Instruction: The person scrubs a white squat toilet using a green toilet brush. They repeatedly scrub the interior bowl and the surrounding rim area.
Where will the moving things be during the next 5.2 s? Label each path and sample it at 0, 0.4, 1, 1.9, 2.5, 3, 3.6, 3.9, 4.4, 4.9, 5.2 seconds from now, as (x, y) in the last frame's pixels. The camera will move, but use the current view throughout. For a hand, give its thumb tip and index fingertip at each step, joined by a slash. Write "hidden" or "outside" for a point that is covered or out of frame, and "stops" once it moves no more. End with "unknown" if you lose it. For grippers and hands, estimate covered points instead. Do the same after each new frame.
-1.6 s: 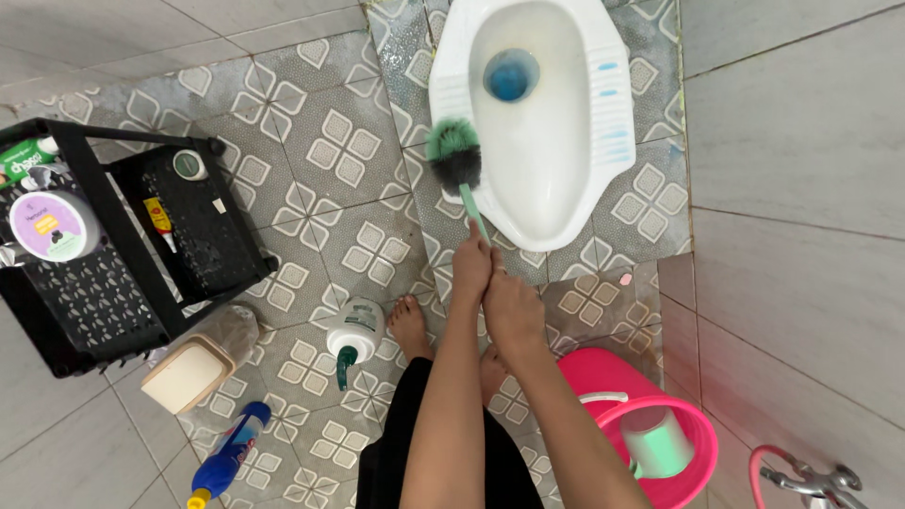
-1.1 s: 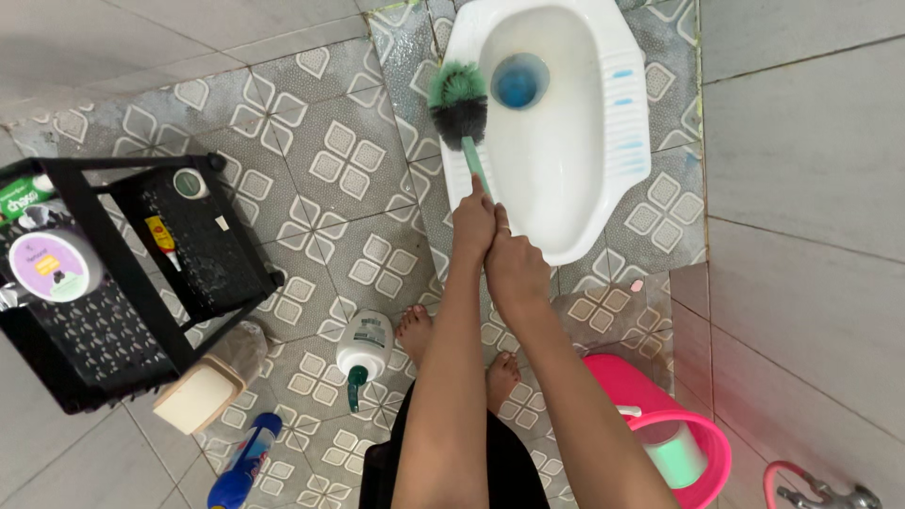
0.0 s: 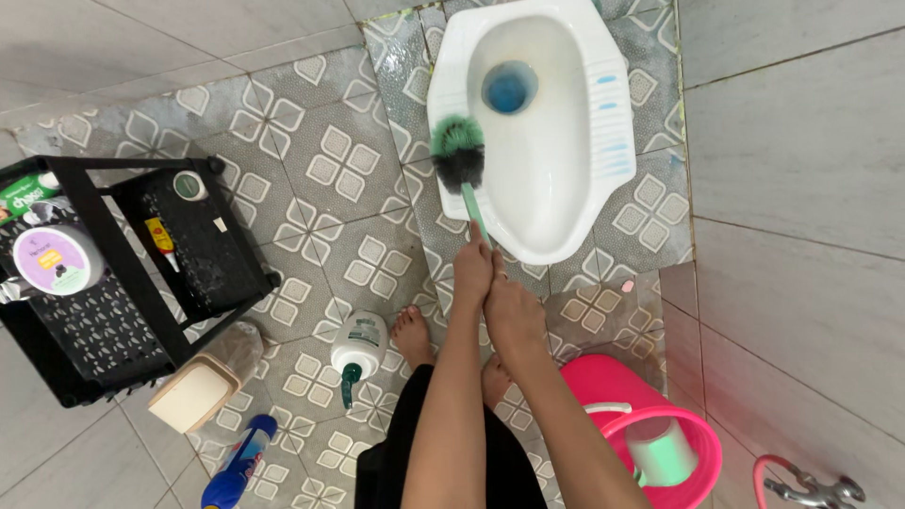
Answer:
green toilet brush: (470, 199) (467, 165) (457, 158) (462, 191) (458, 163) (468, 220) (481, 216) (473, 180) (470, 182) (486, 240) (501, 261)
left hand: (487, 242)/(474, 219) (483, 210)/(469, 189) (476, 207)/(462, 185) (478, 230)/(487, 223) (479, 206)/(464, 182) (489, 267)/(471, 238) (497, 264)/(479, 235) (492, 229)/(473, 201) (487, 231)/(469, 202) (504, 285)/(485, 258) (521, 303)/(501, 279)
right hand: (497, 289)/(501, 247) (493, 256)/(501, 215) (485, 252)/(491, 208) (491, 285)/(493, 240) (487, 253)/(492, 209) (503, 318)/(505, 273) (512, 315)/(514, 270) (504, 277)/(509, 231) (499, 278)/(506, 237) (524, 337)/(524, 294) (546, 355)/(543, 315)

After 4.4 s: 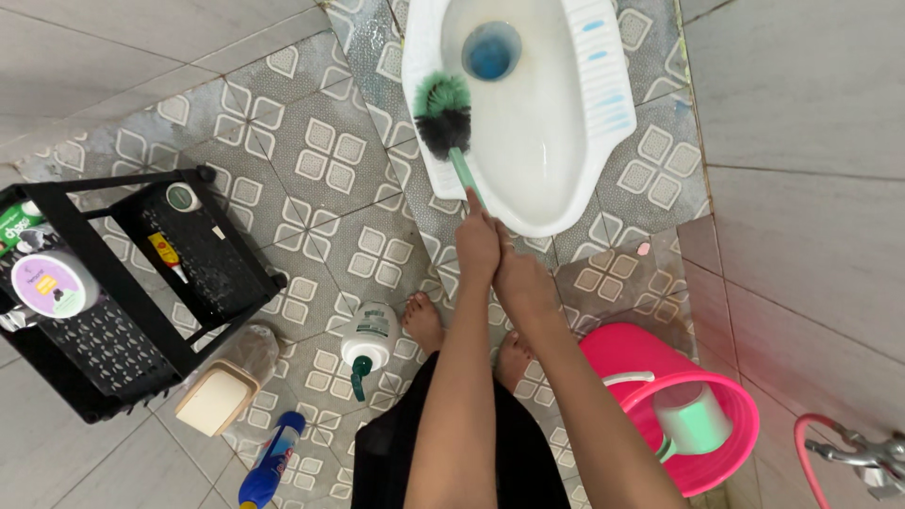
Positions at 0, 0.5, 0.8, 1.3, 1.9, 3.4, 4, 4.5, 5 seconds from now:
green toilet brush: (461, 165) (485, 224) (504, 244) (489, 224) (487, 224) (468, 205) (469, 220) (461, 211) (461, 207)
left hand: (486, 215)/(465, 187) (511, 268)/(488, 243) (530, 285)/(507, 261) (513, 259)/(492, 237) (516, 260)/(494, 236) (483, 237)/(484, 224) (480, 245)/(490, 234) (474, 237)/(483, 229) (468, 227)/(495, 237)
right hand: (499, 263)/(503, 218) (532, 320)/(529, 275) (557, 337)/(551, 296) (539, 314)/(532, 270) (546, 310)/(530, 267) (506, 281)/(498, 241) (510, 295)/(499, 254) (504, 289)/(491, 247) (513, 280)/(506, 261)

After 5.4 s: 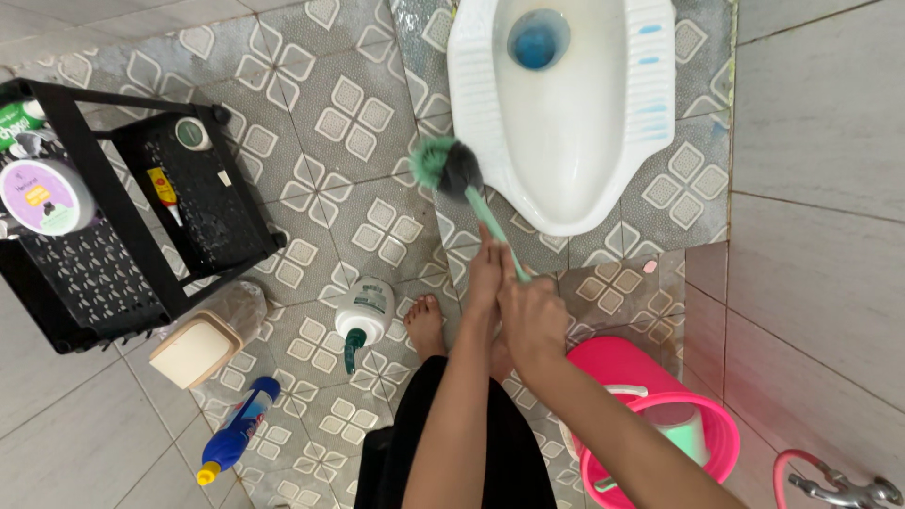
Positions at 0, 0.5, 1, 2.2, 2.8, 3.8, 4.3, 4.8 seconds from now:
green toilet brush: (482, 211) (484, 217) (483, 218) (478, 163) (479, 174) (476, 135) (479, 78) (483, 67)
left hand: (492, 237)/(499, 231) (491, 243)/(508, 247) (488, 242)/(502, 241) (484, 189)/(496, 185) (483, 200)/(501, 204) (484, 162)/(503, 174) (489, 107)/(503, 130) (499, 114)/(479, 88)
right hand: (525, 291)/(515, 246) (526, 296)/(514, 252) (523, 300)/(517, 259) (514, 244)/(510, 201) (515, 260)/(509, 210) (520, 219)/(511, 169) (524, 165)/(518, 114) (521, 162)/(522, 109)

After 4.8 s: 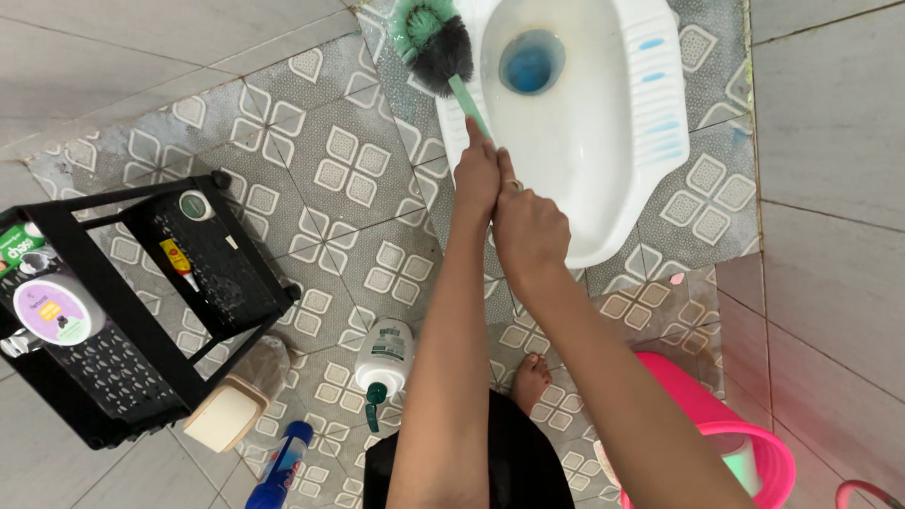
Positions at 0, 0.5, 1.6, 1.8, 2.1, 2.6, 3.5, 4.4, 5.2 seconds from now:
green toilet brush: (465, 100) (464, 186) (478, 164) (482, 200) (512, 259) (494, 274) (483, 275) (510, 294) (514, 288)
left hand: (490, 141)/(467, 115) (482, 225)/(461, 195) (487, 215)/(468, 178) (491, 246)/(472, 213) (517, 306)/(499, 270) (496, 310)/(488, 306) (492, 311)/(471, 322) (522, 340)/(511, 345) (533, 326)/(522, 338)
right hand: (514, 200)/(508, 145) (507, 289)/(504, 234) (503, 271)/(513, 225) (504, 307)/(515, 260) (524, 371)/(538, 323) (515, 376)/(523, 345) (507, 375)/(507, 368) (537, 392)/(530, 397) (546, 379)/(545, 390)

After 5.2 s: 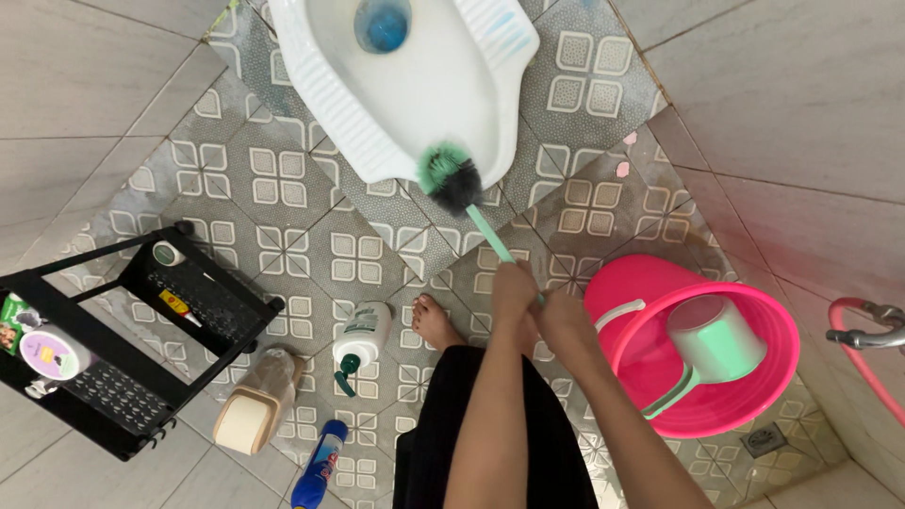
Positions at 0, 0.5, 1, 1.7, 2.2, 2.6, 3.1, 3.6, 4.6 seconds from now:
green toilet brush: (484, 228) (464, 223) (475, 234) (527, 224) (531, 223) (538, 178) (539, 168) (534, 223) (538, 193)
left hand: (523, 260)/(521, 276) (501, 249)/(499, 265) (512, 261)/(510, 277) (558, 269)/(548, 281) (554, 277)/(543, 283) (565, 228)/(552, 235) (564, 219)/(557, 226) (563, 277)/(550, 282) (562, 242)/(555, 249)
right hand: (531, 301)/(540, 314) (509, 299)/(521, 302) (527, 306)/(535, 314) (566, 313)/(568, 318) (559, 321)/(555, 330) (563, 272)/(560, 286) (564, 262)/(564, 279) (562, 320)/(556, 331) (564, 289)/(563, 303)

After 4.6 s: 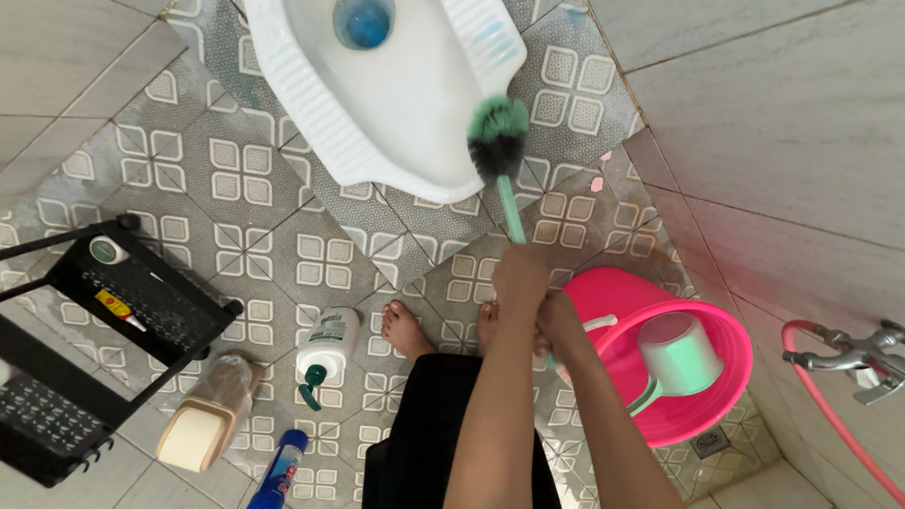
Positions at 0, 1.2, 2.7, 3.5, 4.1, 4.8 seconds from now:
green toilet brush: (508, 202) (525, 150) (555, 114) (574, 107) (567, 96) (581, 113)
left hand: (531, 252)/(524, 259) (554, 199)/(543, 215) (485, 138)/(463, 112) (470, 130)/(443, 100) stops
right hand: (531, 299)/(530, 312) (554, 248)/(565, 248) (577, 180)/(602, 185) (599, 168)/(622, 176) (591, 156)/(616, 166) (612, 177)/(638, 184)

